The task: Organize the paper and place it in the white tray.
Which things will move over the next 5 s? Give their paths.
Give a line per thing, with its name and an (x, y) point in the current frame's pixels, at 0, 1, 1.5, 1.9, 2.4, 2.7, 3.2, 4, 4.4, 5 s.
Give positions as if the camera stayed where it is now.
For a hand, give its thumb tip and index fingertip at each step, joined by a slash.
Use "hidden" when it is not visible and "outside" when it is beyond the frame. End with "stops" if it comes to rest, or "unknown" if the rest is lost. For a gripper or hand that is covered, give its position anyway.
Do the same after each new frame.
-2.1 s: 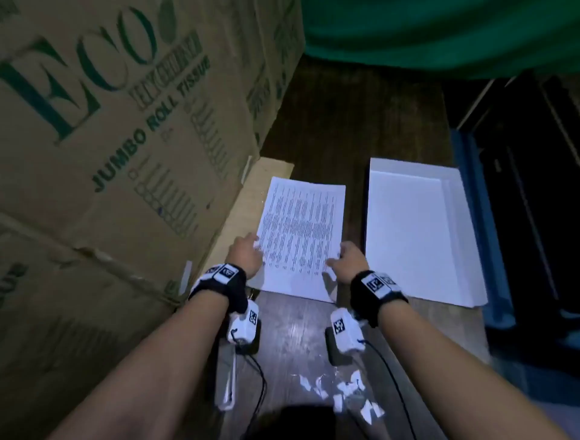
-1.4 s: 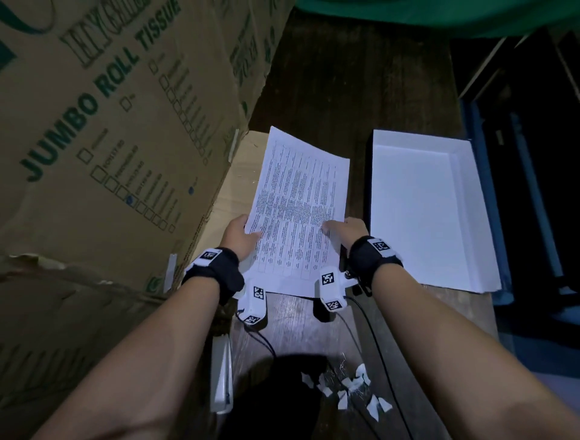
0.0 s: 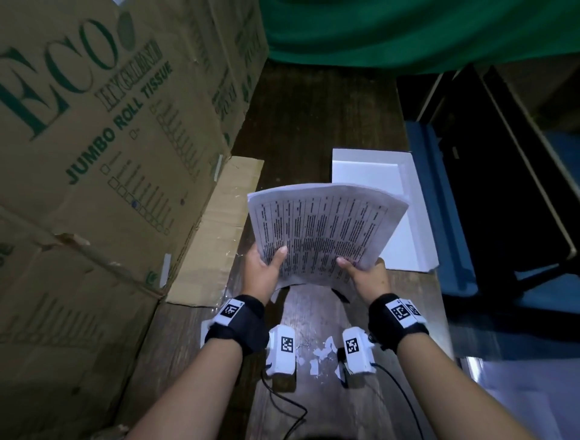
stack of printed paper: (322, 236) (327, 238) (328, 233) (329, 230) (330, 231) (329, 235) (253, 195) (275, 213) (356, 229) (392, 260)
white stapler: (206, 334) (206, 334) (206, 334) (206, 334) (206, 334) (206, 334) (206, 334) (298, 285) (436, 92) (406, 117)
left hand: (285, 247)/(279, 234) (282, 220)/(280, 207) (277, 210)/(294, 172) (273, 204)/(249, 159) (279, 196)/(286, 186) (275, 220)/(281, 209) (190, 170)/(193, 154) (216, 183)/(221, 166) (315, 193)/(322, 187) (340, 214)/(349, 207)
right hand: (337, 259)/(349, 253) (380, 215)/(382, 186) (392, 212)/(382, 189) (393, 213)/(402, 183) (382, 202)/(374, 196) (371, 226)/(363, 221) (283, 295)/(281, 298) (297, 290)/(294, 276) (406, 80)/(444, 59) (388, 84)/(395, 104)

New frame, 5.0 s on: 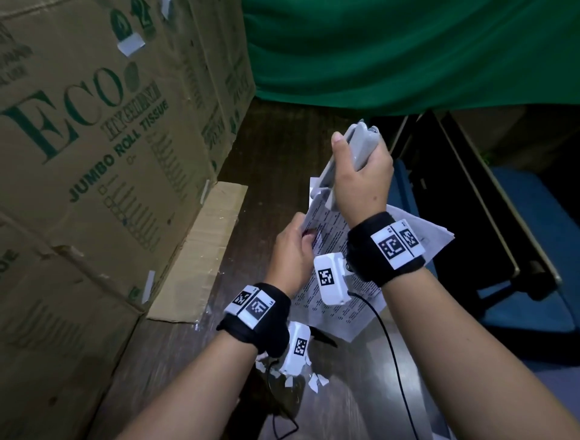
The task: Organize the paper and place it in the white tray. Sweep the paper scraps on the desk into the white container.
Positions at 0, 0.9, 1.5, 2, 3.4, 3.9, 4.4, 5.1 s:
stack of printed paper: (353, 272) (311, 229) (218, 206) (239, 221) (341, 234) stops
white stapler: (352, 156) (329, 144) (205, 393) (197, 386) stops
white paper scraps: (304, 377) (304, 377) (304, 377) (304, 377) (304, 377) (304, 377) (335, 358) (371, 325)
left hand: (309, 231)/(316, 226) (285, 227)/(290, 216) (165, 191)/(166, 180) (195, 198)/(198, 183) (305, 275)/(305, 261) (305, 390)/(259, 346) (356, 381)/(316, 332) (380, 344)/(357, 307)
right hand: (337, 132)/(345, 146) (329, 104)/(330, 118) (194, 365)/(209, 366) (274, 304)/(298, 283) (373, 281)/(381, 265) (432, 351)/(430, 342) (447, 387)/(443, 382) (420, 390)/(422, 384)

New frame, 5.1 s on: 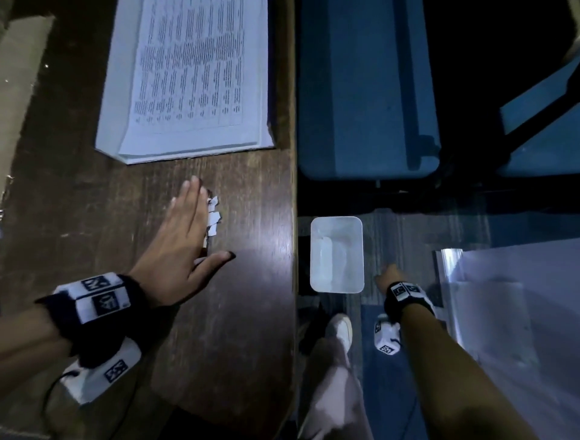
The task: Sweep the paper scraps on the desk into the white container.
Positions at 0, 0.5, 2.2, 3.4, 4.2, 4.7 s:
white paper scraps: (212, 220) (210, 217) (195, 228) (187, 259) (233, 251) (337, 247)
white plastic container: (337, 254) (337, 253) (330, 233) (328, 242) (326, 251) (335, 250)
left hand: (230, 250)/(205, 192) (227, 250)/(205, 193) (146, 298)/(104, 263) (315, 235)/(303, 178) (257, 277)/(216, 215) (354, 272)/(316, 207)
right hand: (377, 277)/(386, 269) (366, 278)/(367, 278) (404, 283)/(404, 291) (408, 287)/(407, 297) (410, 290)/(410, 300) (404, 289)/(397, 297)

